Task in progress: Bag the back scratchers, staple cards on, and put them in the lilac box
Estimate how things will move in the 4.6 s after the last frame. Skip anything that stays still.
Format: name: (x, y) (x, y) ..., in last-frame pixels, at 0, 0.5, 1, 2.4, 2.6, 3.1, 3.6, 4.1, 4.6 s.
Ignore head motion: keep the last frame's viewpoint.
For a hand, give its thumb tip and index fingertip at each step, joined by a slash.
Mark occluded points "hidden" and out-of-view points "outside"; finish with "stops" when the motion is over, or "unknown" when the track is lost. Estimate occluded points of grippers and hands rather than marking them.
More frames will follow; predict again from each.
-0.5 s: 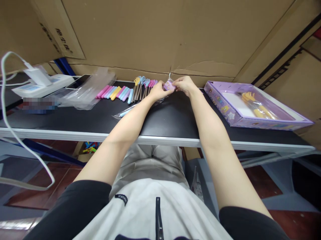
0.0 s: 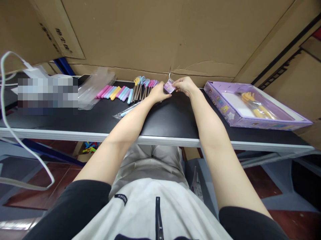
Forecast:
small lilac header card: (169, 87) (169, 88) (169, 88) (170, 88) (169, 88) (170, 88) (173, 86) (180, 74) (119, 67)
blue back scratcher in clear bag: (139, 104) (139, 104) (139, 104) (141, 102) (141, 103) (142, 102) (148, 101) (159, 96) (146, 80)
left hand: (169, 96)/(166, 88) (169, 96)/(166, 88) (169, 96)/(166, 88) (168, 97)/(165, 87) (168, 97)/(165, 87) (168, 97)/(165, 85) (166, 91)/(163, 86) (166, 89)/(166, 90) (137, 76)/(138, 75)
right hand: (172, 87)/(172, 85) (171, 87)/(172, 86) (170, 87)/(171, 87) (171, 78)/(172, 83) (173, 87)/(172, 85) (173, 90)/(172, 86) (177, 86)/(176, 85) (181, 68)/(181, 70) (162, 82)/(167, 81)

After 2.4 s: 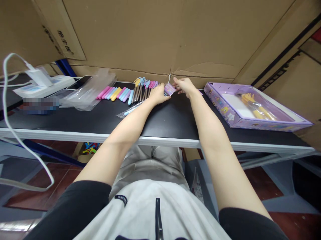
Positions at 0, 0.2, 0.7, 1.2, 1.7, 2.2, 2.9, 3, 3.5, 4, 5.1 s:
small lilac header card: (170, 89) (170, 89) (170, 89) (174, 87) (180, 75) (119, 68) (117, 72) (117, 73) (120, 74) (130, 70) (242, 83)
blue back scratcher in clear bag: (141, 103) (142, 103) (142, 103) (148, 102) (159, 97) (146, 81) (145, 81) (145, 81) (146, 81) (151, 80) (268, 97)
left hand: (168, 98)/(165, 88) (168, 98)/(166, 88) (168, 98)/(165, 86) (166, 92)/(163, 87) (166, 90)/(166, 91) (137, 77)/(138, 76) (136, 78)/(136, 76) (137, 78)/(136, 77) (141, 78)/(142, 77) (152, 78)/(152, 75) (155, 82)/(154, 79)
right hand: (171, 79)/(172, 84) (173, 88)/(172, 86) (173, 91)/(172, 87) (177, 87)/(176, 86) (181, 69)/(181, 71) (162, 83)/(168, 82) (161, 89)/(166, 87) (162, 88)/(166, 86) (163, 86)/(168, 85) (158, 88)/(159, 81) (263, 95)/(272, 96)

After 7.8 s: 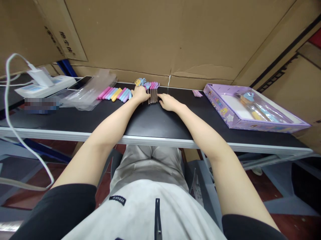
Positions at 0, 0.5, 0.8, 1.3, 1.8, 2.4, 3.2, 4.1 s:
telescopic back scratcher with blue claw: hidden (143, 88) (150, 88) (164, 88) (166, 87) (167, 86) (178, 82) (178, 80)
light blue handle grip: (131, 98) (131, 98) (131, 98) (131, 98) (131, 98) (132, 98) (152, 94) (154, 91)
left hand: (149, 97)/(147, 95) (147, 89)/(146, 92) unknown
right hand: (160, 101)/(156, 96) (157, 101)/(151, 97) (156, 101)/(151, 96) (163, 85)/(161, 88) (164, 83)/(166, 86) (165, 82)/(167, 86) (177, 74)/(180, 80) (172, 74)/(175, 82)

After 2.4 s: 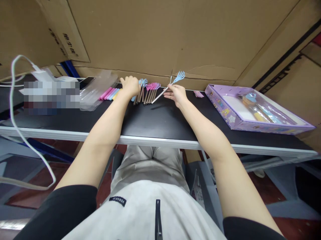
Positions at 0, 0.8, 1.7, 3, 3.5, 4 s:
telescopic back scratcher with blue claw: (169, 87) (180, 82) (179, 80) (171, 83) (179, 90) (173, 94)
light blue handle grip: (133, 99) (154, 94) (156, 91) (162, 97) (174, 99) (172, 102)
left hand: (140, 86)/(137, 84) (164, 94)/(156, 95) (161, 91)/(158, 91) (165, 93)/(167, 92) (171, 107)/(175, 100) (172, 106)/(173, 102)
right hand: (166, 83)/(168, 86) (179, 74)/(182, 81) (174, 75)/(176, 83) (166, 82)/(167, 88) (178, 91)/(178, 90) (172, 94)/(170, 94)

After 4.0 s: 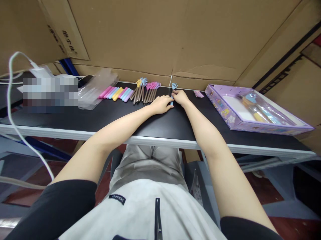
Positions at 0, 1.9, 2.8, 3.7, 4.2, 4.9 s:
telescopic back scratcher with blue claw: (173, 93) hidden (172, 91) (172, 89) (169, 83) (178, 78)
light blue handle grip: (172, 101) hidden (161, 95) (152, 91) (150, 87) (138, 83)
left hand: (171, 106)/(173, 101) (163, 104)/(164, 100) (162, 96)/(161, 95) (158, 91)/(158, 90) (156, 87)/(157, 87) (146, 83)/(145, 84)

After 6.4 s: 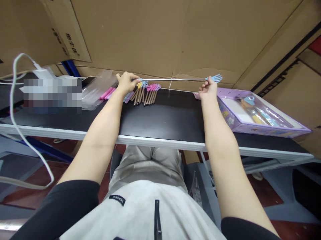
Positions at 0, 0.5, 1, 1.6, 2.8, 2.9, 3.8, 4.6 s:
telescopic back scratcher with blue claw: (178, 79) (176, 81) (171, 82) (169, 81) (172, 85) (172, 85) (170, 88) (174, 97)
light blue handle grip: (132, 81) (139, 83) (151, 86) (146, 84) (152, 88) (153, 91) (165, 105) (177, 107)
left hand: (144, 76)/(140, 81) (148, 81)/(146, 83) (156, 85)/(157, 86) (152, 83)/(152, 85) (156, 87)/(156, 90) (159, 90)/(158, 94) (168, 98)/(165, 101) (174, 111)/(179, 106)
right hand: (210, 63)/(203, 79) (198, 68)/(195, 83) (173, 75)/(175, 85) (174, 76)/(174, 83) (181, 77)/(179, 83) (175, 76)/(174, 84) (166, 92)/(168, 93) (174, 96)/(173, 97)

